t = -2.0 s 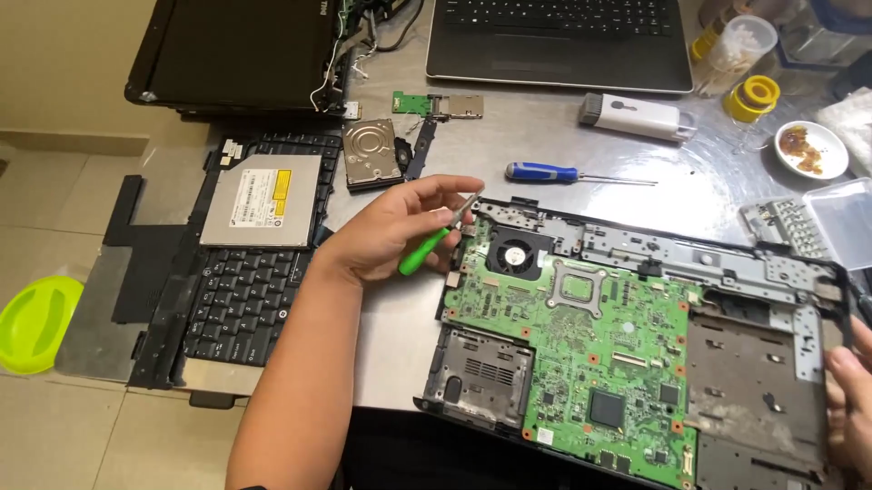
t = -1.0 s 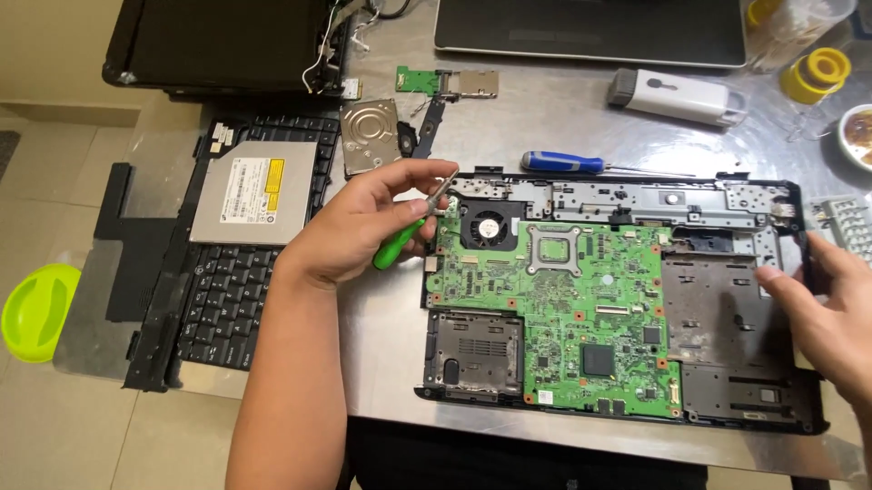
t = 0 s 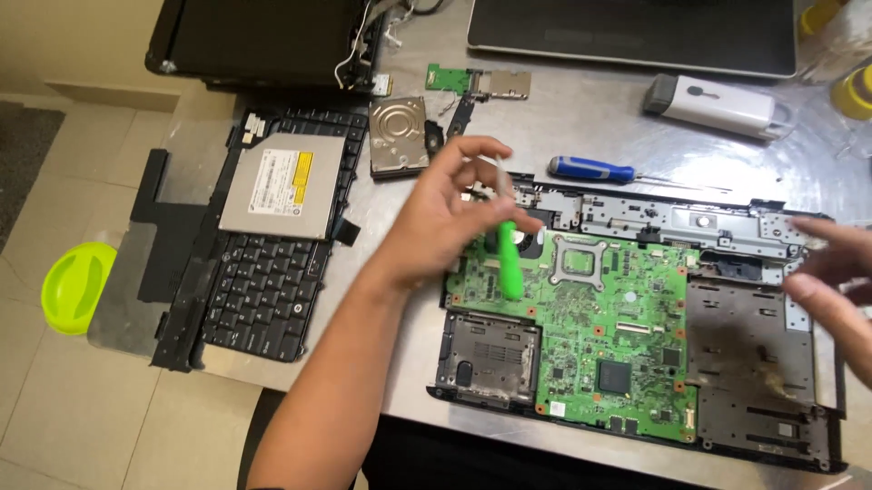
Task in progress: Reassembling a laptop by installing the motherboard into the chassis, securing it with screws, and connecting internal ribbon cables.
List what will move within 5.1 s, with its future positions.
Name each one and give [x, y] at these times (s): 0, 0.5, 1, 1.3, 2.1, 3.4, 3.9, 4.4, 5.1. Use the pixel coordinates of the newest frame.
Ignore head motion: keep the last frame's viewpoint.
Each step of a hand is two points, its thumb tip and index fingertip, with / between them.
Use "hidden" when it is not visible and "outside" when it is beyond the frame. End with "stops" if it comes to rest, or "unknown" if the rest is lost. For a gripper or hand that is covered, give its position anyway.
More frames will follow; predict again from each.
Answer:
green screwdriver: [508, 248] [668, 278] [679, 284] [666, 297] [661, 299] hidden hidden [511, 289] [661, 307]
left hand: [516, 207]/[513, 157] [673, 229]/[666, 185] [680, 285]/[682, 272] [651, 328]/[661, 329] [628, 332]/[635, 324] unknown
right hand: [789, 276]/[793, 215] [669, 329]/[667, 302] [684, 318]/[679, 308] [724, 306]/[724, 300] [736, 306]/[725, 287] outside outside outside [692, 335]/[698, 319]

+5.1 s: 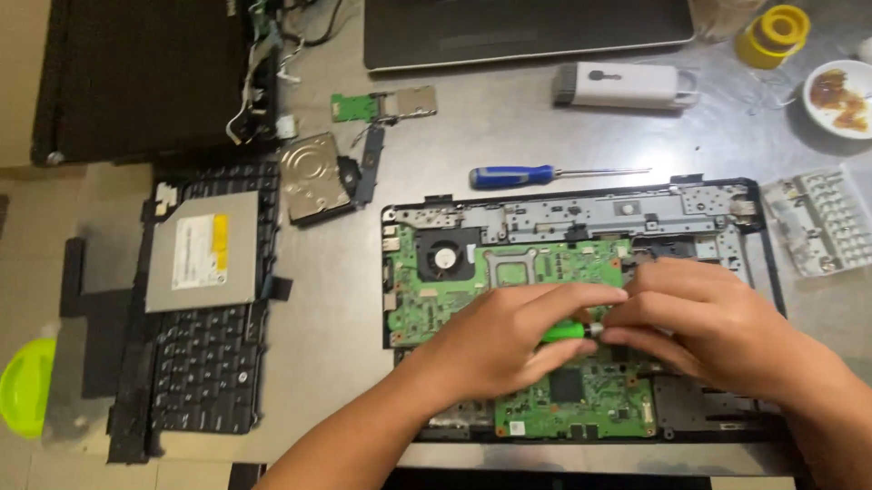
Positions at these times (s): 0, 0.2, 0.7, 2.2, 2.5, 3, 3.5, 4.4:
green screwdriver: [568, 331] [557, 322] [650, 126] [560, 136] hidden hidden hidden hidden
blue-handled screwdriver: [531, 176] [531, 176] [531, 176] [514, 136] [452, 135] [379, 160] [360, 171] [326, 202]
left hand: [584, 349]/[614, 288] [576, 338]/[600, 271] [373, 231]/[378, 229] [382, 272]/[386, 267] [382, 250]/[375, 237] [385, 252]/[379, 233] [389, 259]/[379, 236] [388, 256]/[408, 232]
right hand: [611, 346]/[614, 328] [609, 339]/[608, 317] [693, 147]/[721, 138] [529, 167]/[524, 140] [457, 167]/[458, 78] [390, 176]/[378, 103] [377, 191]/[355, 122] [337, 191]/[351, 140]

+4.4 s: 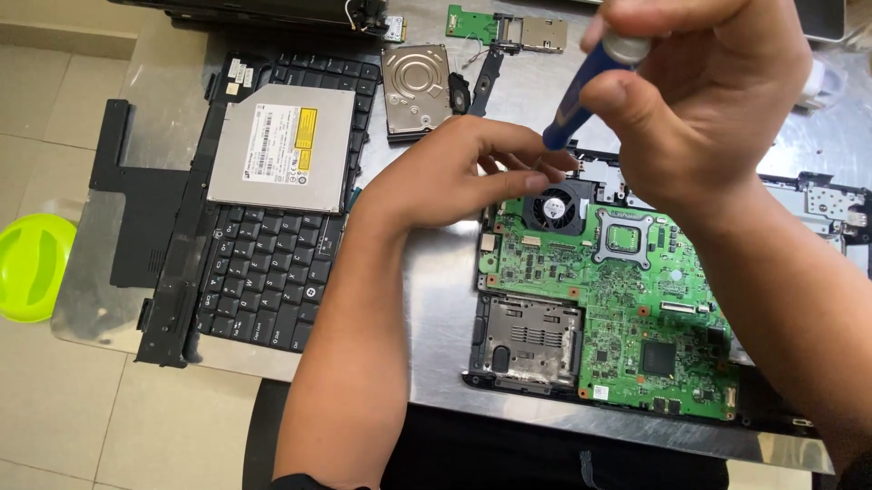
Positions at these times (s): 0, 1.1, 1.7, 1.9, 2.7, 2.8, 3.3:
blue-handled screwdriver: [583, 95] [617, 86] [658, 28] [631, 47] [615, 23] [621, 9] [615, 35]
left hand: [549, 190]/[572, 169] [558, 183]/[541, 170] [538, 187]/[539, 177] [536, 189]/[536, 177] [507, 196]/[505, 161] [508, 196]/[505, 160] [503, 191]/[510, 183]
right hand: [597, 85]/[629, 26] [631, 85]/[639, 29] [667, 69]/[633, 46] [612, 134]/[620, 72] [596, 96]/[593, 26] [624, 60]/outside [609, 108]/[596, 39]

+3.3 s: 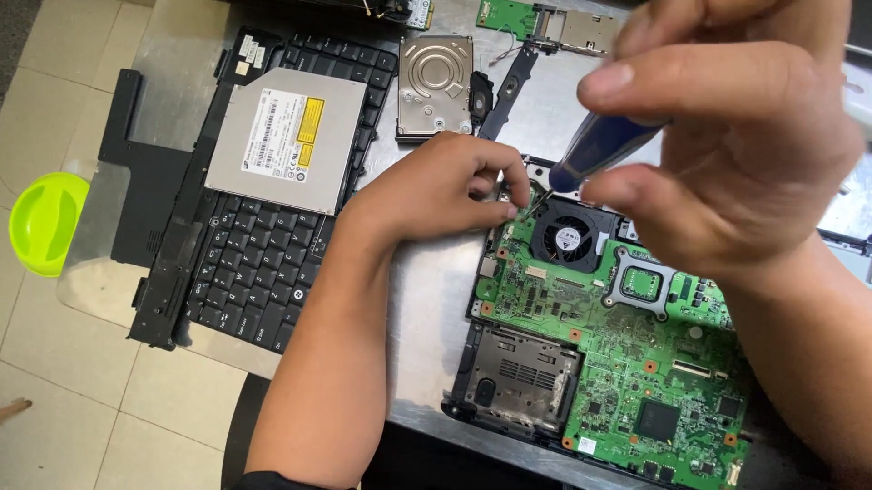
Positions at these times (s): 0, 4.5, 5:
left hand: [510, 214]/[519, 207] [732, 472]/[791, 463] [741, 471]/[784, 457]

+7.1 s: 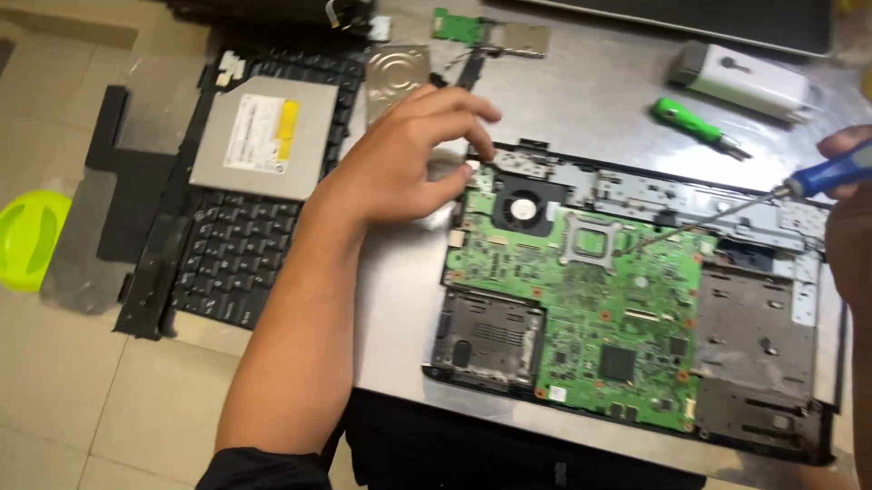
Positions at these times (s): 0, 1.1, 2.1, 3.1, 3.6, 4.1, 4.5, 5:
blue-handled screwdriver: [820, 177] [555, 155] [533, 167] [518, 185] [541, 175] [528, 179] [525, 171] [522, 158]
left hand: [464, 163]/[483, 158] [472, 226]/[486, 198] [471, 226]/[487, 192] [466, 216]/[489, 174] [474, 220]/[493, 136] [473, 221]/[493, 139] [470, 220]/[494, 135] [464, 218]/[495, 138]
right hand: [849, 154]/[821, 145] [593, 157]/[601, 98] [585, 175]/[596, 113] [572, 211]/[555, 148] [584, 188]/[591, 129] [558, 196]/[571, 142] [567, 175]/[563, 124] [557, 167]/[561, 101]

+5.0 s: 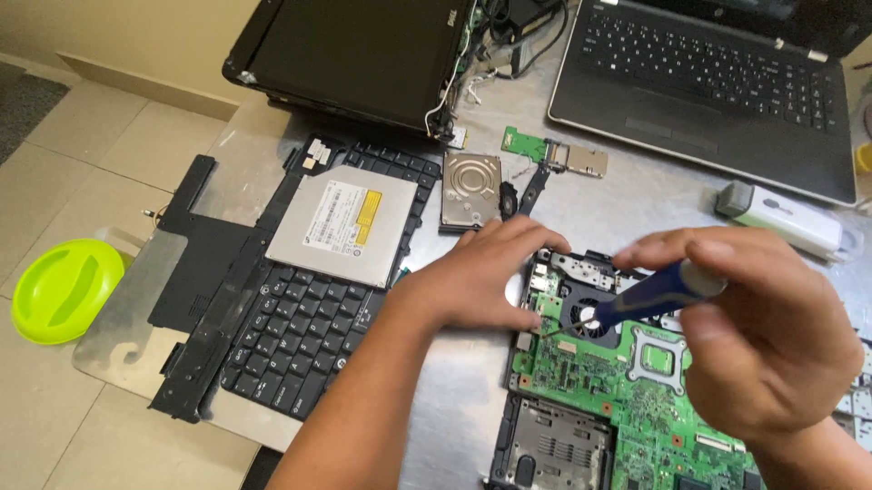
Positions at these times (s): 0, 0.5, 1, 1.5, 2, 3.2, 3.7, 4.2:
blue-handled screwdriver: [643, 298] [627, 299] [638, 299] [640, 283] [646, 272] hidden hidden outside
left hand: [534, 327]/[565, 253] [540, 350]/[553, 347] [543, 351]/[554, 345] [540, 350]/[542, 343] [538, 349]/[534, 338] [596, 308]/[626, 265] [678, 320]/[718, 293] outside
right hand: [681, 312]/[693, 255] [654, 315]/[676, 265] [658, 313]/[668, 252] [680, 282]/[677, 233] [652, 293]/[696, 218] unknown

